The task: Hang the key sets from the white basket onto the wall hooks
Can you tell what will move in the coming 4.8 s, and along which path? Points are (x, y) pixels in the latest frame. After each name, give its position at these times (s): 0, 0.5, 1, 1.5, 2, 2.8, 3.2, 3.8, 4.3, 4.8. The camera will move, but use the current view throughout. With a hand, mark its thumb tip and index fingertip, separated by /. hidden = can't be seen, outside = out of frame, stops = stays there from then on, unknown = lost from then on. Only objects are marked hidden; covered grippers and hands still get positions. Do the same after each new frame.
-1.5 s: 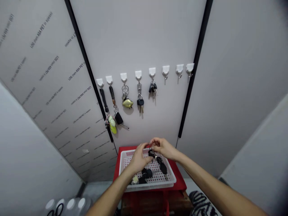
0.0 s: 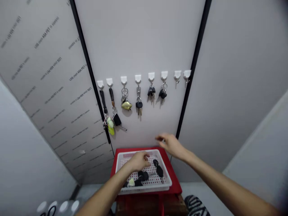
pair of black-headed keys: (143, 175) (139, 174) (145, 159) (146, 161) (147, 156) (150, 148) (161, 136) (171, 111) (175, 87) (176, 92)
left hand: (150, 166)/(150, 158) (139, 173)/(140, 171) (138, 159)/(141, 156) (146, 159)/(146, 156) (148, 150)/(147, 151) (153, 146)/(150, 147) (158, 131)/(157, 127) (172, 121)/(169, 114) (182, 106)/(179, 98) (154, 163)/(154, 158)
right hand: (159, 142)/(155, 141) (151, 175)/(149, 169) (149, 156)/(148, 158) (151, 154)/(149, 156) (153, 155)/(149, 150) (155, 148)/(154, 149) (163, 132)/(162, 134) (177, 104)/(176, 106) (181, 81)/(179, 83) (164, 153)/(160, 152)

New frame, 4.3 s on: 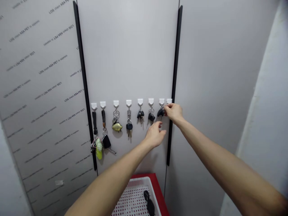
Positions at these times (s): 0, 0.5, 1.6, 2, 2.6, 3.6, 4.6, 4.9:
key set with green tag and black strap: (97, 143) (97, 143) (97, 143) (97, 143) (97, 143) (97, 143) (82, 132) (101, 196)
car key fob with leather strap: (106, 140) (106, 140) (106, 140) (106, 140) (106, 140) (106, 140) (96, 120) (121, 180)
key set with gold charm: (117, 125) (117, 125) (117, 125) (117, 125) (117, 125) (117, 125) (109, 127) (126, 174)
large black car key set: (150, 206) (150, 206) (160, 156) (170, 115) (170, 117) stops
left hand: (165, 131)/(163, 123) (143, 196)/(144, 189) (153, 147)/(155, 146) (170, 124)/(172, 120) (131, 162)/(132, 153) (106, 134)/(102, 118) (93, 113)/(96, 107) (119, 169)/(120, 162)
right hand: (164, 108)/(163, 110) (153, 182)/(149, 180) (158, 146)/(157, 149) (172, 109)/(173, 112) unknown

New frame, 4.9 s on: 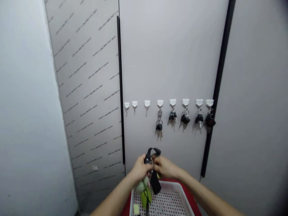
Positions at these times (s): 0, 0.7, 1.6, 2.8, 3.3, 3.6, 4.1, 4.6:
key set with green tag and black strap: (144, 189) (171, 192) stops
car key fob with leather strap: (154, 179) (167, 191) stops
key set with gold charm: (158, 174) (177, 202) stops
key set with metal clip: (159, 127) (162, 123) (167, 191) hidden hidden hidden hidden hidden
bunch of black keys on ring: (185, 119) (185, 119) (185, 119) (198, 142) hidden hidden hidden hidden
pair of black-headed keys: (199, 119) (199, 119) (199, 119) (199, 148) hidden hidden hidden hidden
large black car key set: (210, 121) (210, 121) (210, 121) (210, 121) (213, 119) (210, 117) (185, 158) outside
left hand: (155, 167)/(155, 161) (165, 126)/(161, 122) (170, 186)/(171, 179) (194, 144)/(196, 148) (160, 199)/(164, 196) unknown
right hand: (154, 168)/(154, 173) (176, 117)/(176, 113) unknown

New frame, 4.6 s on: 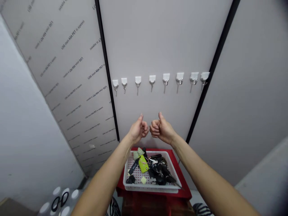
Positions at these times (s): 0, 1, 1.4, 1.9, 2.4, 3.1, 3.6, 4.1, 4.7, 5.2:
key set with green tag and black strap: (141, 160) (141, 160) (141, 160) (140, 151) (144, 155) (137, 151) (121, 128) (121, 125) (118, 122) (118, 122)
left hand: (141, 115)/(144, 129) (141, 142)/(139, 145) (139, 164)/(142, 156) (138, 142)/(137, 148) (139, 147)/(137, 155) (140, 137)/(142, 133) (120, 110)/(121, 109) (118, 106)/(118, 105) (146, 165)/(147, 156) (149, 160)/(151, 162)
right hand: (159, 112)/(158, 128) (143, 143)/(147, 151) (146, 162)/(146, 163) (146, 159)/(143, 149) (145, 146)/(147, 146) (139, 123)/(139, 122) (113, 95)/(118, 96) (112, 92)/(115, 95) (157, 161)/(154, 157) (156, 160)/(153, 155)

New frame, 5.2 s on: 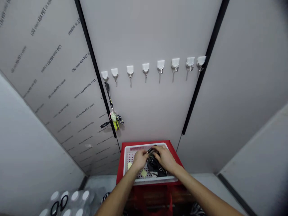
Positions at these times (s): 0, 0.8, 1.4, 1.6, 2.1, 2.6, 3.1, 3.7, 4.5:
car key fob with leather strap: (151, 152) (138, 139) (122, 113) (123, 114) (122, 112) stops
left hand: (149, 154)/(151, 156) (136, 134)/(140, 133) (118, 100)/(121, 101) (120, 102)/(122, 102) (140, 149)/(141, 144) (147, 164)/(149, 164) (142, 159)/(143, 157) (144, 165)/(145, 161) (148, 158)/(146, 147)
right hand: (155, 153)/(151, 149) (132, 120)/(132, 119) (111, 83)/(113, 87) (112, 87)/(115, 91) (152, 156)/(150, 155) (157, 162)/(154, 162) (153, 160)/(149, 154) (154, 161)/(151, 155) (148, 146)/(147, 142)

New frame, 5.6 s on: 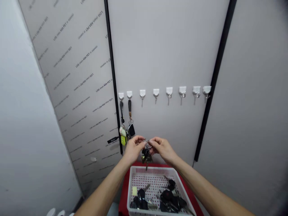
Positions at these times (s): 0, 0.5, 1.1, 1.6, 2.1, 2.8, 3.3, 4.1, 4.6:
key set with gold charm: (146, 154) (142, 110) (143, 115) stops
large black car key set: (180, 203) (180, 203) (180, 203) (180, 203) (180, 203) (180, 203) (168, 188) (150, 166) (150, 161)
left hand: (145, 143)/(145, 140) (140, 113)/(140, 104) (148, 156)/(149, 147) (156, 195)/(159, 187) (157, 186)/(157, 182) (146, 178)/(149, 174) (177, 198)/(176, 201) (150, 158)/(147, 154) (151, 153)/(147, 150)
right hand: (149, 141)/(149, 145) (144, 97)/(143, 99) (158, 151)/(154, 147) (164, 193)/(160, 188) (159, 169)/(158, 170) (173, 185)/(168, 185) (174, 174)/(171, 176) (153, 173)/(152, 172) (153, 168)/(152, 171)

